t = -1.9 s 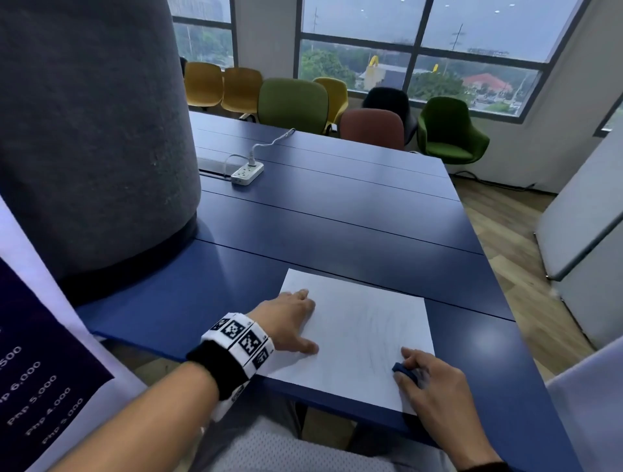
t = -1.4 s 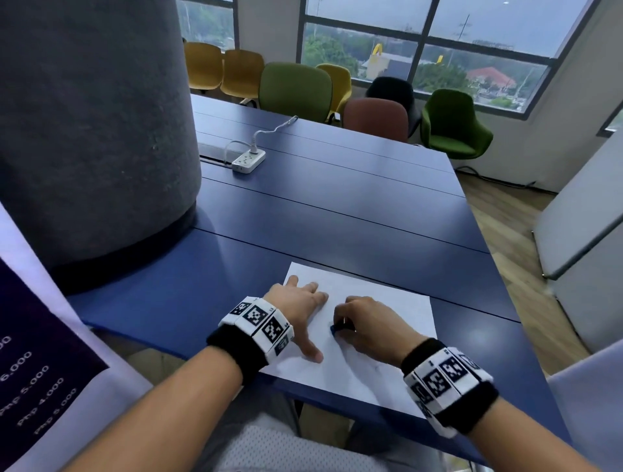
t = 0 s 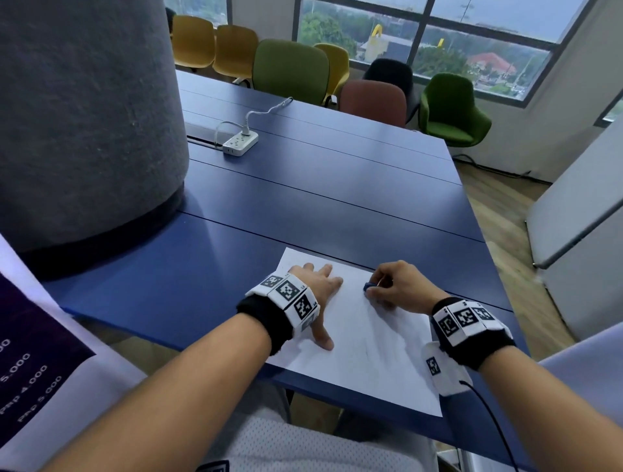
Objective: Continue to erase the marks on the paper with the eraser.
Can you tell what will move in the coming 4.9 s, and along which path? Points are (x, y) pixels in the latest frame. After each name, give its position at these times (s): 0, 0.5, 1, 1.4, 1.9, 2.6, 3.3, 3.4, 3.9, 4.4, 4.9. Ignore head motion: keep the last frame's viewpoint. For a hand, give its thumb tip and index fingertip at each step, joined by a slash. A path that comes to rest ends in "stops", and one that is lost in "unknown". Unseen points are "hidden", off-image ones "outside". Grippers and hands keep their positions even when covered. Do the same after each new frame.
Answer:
small blue eraser: (369, 287) (370, 285) (361, 295) (361, 299) (363, 295) (356, 327) (356, 343) (356, 332) (354, 338) (356, 291) (363, 283)
left hand: (327, 348)/(335, 282) (327, 349)/(347, 278) stops
right hand: (368, 291)/(374, 290) (368, 288)/(378, 289) (361, 300)/(368, 299) (360, 303)/(367, 300) (363, 302)/(369, 300) (359, 333)/(361, 327) (359, 352)/(363, 344) (356, 341)/(361, 335) (356, 349)/(358, 341) (357, 298)/(365, 294) (362, 284)/(371, 290)

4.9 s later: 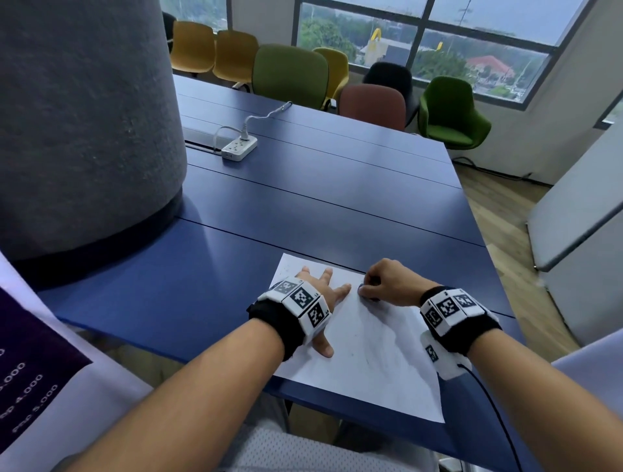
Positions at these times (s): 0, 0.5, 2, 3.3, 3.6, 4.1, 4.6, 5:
small blue eraser: (362, 289) (376, 287) (366, 309) (368, 359) (370, 363) (367, 350) (372, 351) (378, 376)
right hand: (361, 291)/(370, 296) (373, 287)/(379, 284) (366, 309)/(371, 306) (372, 356)/(370, 355) (374, 359)/(372, 360) (370, 349)/(372, 350) (371, 347)/(380, 349) (374, 364)/(386, 368)

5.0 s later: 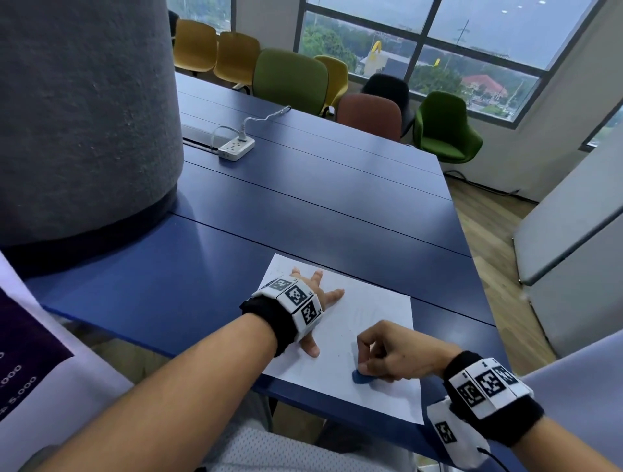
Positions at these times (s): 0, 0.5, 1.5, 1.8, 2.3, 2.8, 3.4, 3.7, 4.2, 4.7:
small blue eraser: (361, 377) (362, 361) (356, 347) (354, 325) (358, 306) (362, 297) (364, 296) (365, 299) (365, 298) (364, 315)
right hand: (358, 365)/(369, 369) (363, 340)/(370, 345) (360, 355)/(361, 353) (355, 327)/(361, 326) (360, 306)/(366, 312) (362, 294)/(368, 302) (364, 298)/(370, 302) (366, 301)/(371, 304) (366, 300)/(371, 303) (369, 316)/(371, 317)

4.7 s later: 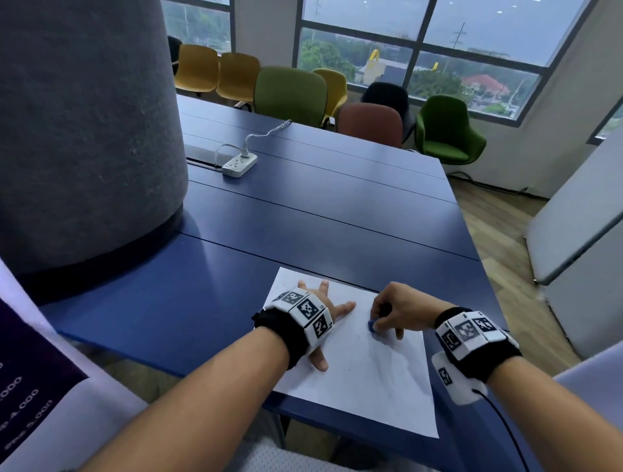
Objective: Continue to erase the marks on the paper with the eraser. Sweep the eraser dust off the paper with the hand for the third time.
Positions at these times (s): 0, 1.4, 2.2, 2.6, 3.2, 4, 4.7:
small blue eraser: (372, 326) (369, 360) (374, 373) (375, 365) (389, 337) (411, 403) (414, 404)
left hand: (319, 371)/(352, 300) (319, 371)/(352, 299) (318, 369)/(351, 299) (321, 371)/(353, 299) (330, 378)/(352, 299) (402, 415)/(381, 396) (358, 366)/(327, 322)
right hand: (377, 326)/(380, 327) (376, 359)/(376, 362) (379, 374)/(380, 374) (381, 369)/(385, 369) (390, 339)/(394, 340) (407, 405)/(404, 373) (403, 405)/(402, 389)

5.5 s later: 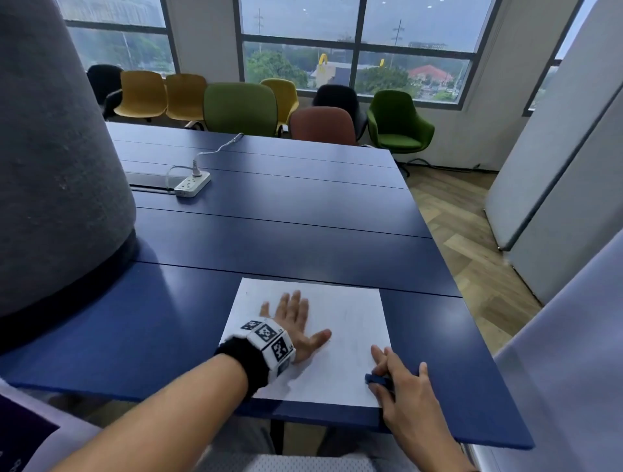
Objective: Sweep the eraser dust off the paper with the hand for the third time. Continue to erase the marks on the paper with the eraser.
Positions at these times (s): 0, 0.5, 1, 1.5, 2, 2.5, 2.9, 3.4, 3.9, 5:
small blue eraser: (378, 381) (377, 381) (373, 337) (353, 299) (346, 311) (346, 310) (342, 315) (342, 322) (340, 325) (344, 363)
left hand: (326, 333)/(302, 298) (325, 333)/(307, 298) (329, 364)/(332, 295) stops
right hand: (372, 378)/(369, 363) (371, 381)/(373, 363) (363, 341)/(370, 340) (352, 303)/(357, 300) (345, 311)/(352, 309) (345, 309)/(350, 307) (343, 316)/(346, 314) (344, 322)/(346, 321) (342, 326)/(343, 324) (349, 366)/(344, 362)

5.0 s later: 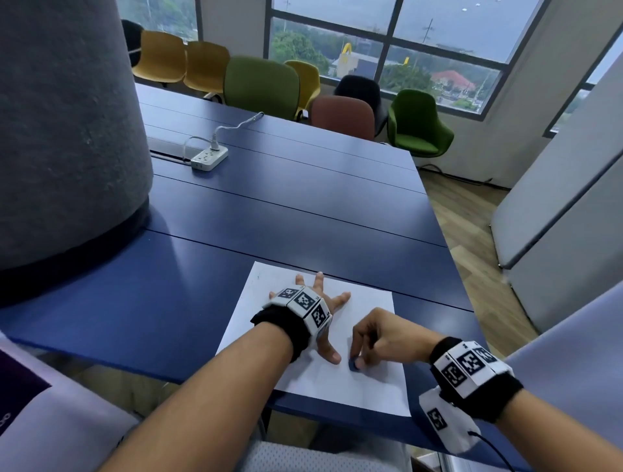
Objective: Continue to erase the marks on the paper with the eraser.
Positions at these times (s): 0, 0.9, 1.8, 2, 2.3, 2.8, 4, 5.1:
small blue eraser: (353, 363) (363, 360) (354, 310) (347, 331) (353, 308) (346, 321) (362, 338) (364, 357)
right hand: (358, 367)/(354, 362) (364, 356)/(360, 358) (353, 312)/(361, 314) (347, 336)/(355, 335) (354, 312)/(359, 314) (348, 324)/(353, 323) (364, 340)/(365, 335) (365, 363)/(368, 358)

